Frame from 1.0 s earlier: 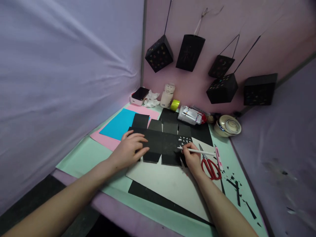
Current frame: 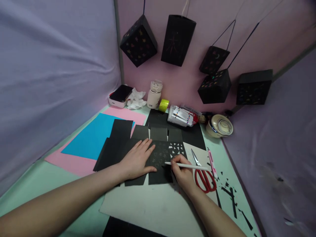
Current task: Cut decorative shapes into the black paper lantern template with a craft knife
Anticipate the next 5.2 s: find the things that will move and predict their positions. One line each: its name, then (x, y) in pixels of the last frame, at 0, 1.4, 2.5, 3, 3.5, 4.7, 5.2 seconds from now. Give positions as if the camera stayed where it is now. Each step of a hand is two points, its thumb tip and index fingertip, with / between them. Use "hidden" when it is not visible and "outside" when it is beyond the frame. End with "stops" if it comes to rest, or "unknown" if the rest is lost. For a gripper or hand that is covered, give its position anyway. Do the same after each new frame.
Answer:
white pencil: (188, 166) (197, 166) (197, 157) (206, 152) (197, 143) (196, 138) (196, 138)
pink craft knife: (212, 162) (212, 162) (212, 162) hidden hidden (211, 162) (221, 156)
left hand: (156, 171)/(155, 146) (156, 170)/(155, 146) (150, 145)/(149, 145) (149, 147)/(149, 145) stops
right hand: (172, 161)/(173, 167) (181, 158)/(181, 163) (190, 149)/(188, 144) (205, 149)/(207, 141) (205, 146)/(210, 140) (210, 159)/(213, 155) (228, 153)/(226, 149)

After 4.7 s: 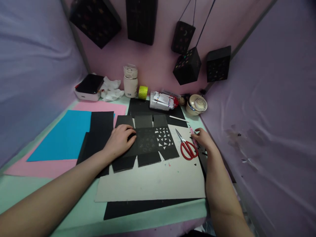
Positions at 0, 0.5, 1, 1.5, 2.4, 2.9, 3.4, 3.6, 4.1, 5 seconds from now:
black paper lantern template: (130, 142) (130, 141) (130, 141) (131, 142) (130, 151) (130, 163) (127, 165) (126, 165) (126, 165) (128, 168)
pink craft knife: (193, 136) (199, 129) (211, 125) (207, 130) (190, 129) (171, 144) (174, 151) stops
left hand: (135, 136)/(135, 134) (136, 136)/(137, 134) (137, 138)/(138, 133) (138, 139)/(138, 132) (137, 151)/(135, 138) (148, 190)/(152, 161) (151, 193)/(154, 165) (151, 192)/(154, 165) (150, 191)/(154, 165) (155, 201)/(159, 167)
right hand: (192, 134)/(194, 131) (204, 125)/(202, 122) (205, 121)/(205, 121) (201, 121)/(200, 124) (178, 127)/(177, 123) (160, 143)/(159, 145) (161, 148)/(162, 149) stops

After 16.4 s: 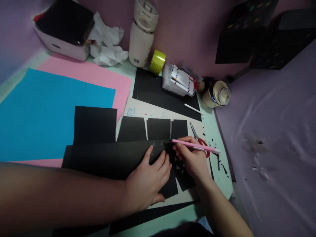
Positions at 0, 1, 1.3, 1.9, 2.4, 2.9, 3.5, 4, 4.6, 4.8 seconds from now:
pink craft knife: (196, 146) (193, 156) (193, 156) (189, 160) stops
right hand: (178, 143)/(178, 143) (177, 144)/(177, 147) (176, 144)/(177, 147) (175, 146)/(174, 150) (175, 147)/(175, 151) (175, 147)/(175, 152) (174, 148)/(175, 153) (176, 147)/(176, 150) stops

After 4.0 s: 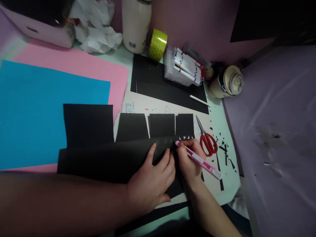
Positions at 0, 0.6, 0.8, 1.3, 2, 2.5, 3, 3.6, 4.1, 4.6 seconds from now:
pink craft knife: (198, 159) (198, 159) (198, 159) (197, 161) (198, 162) (197, 162) (204, 164) (198, 154) (197, 154) (194, 160)

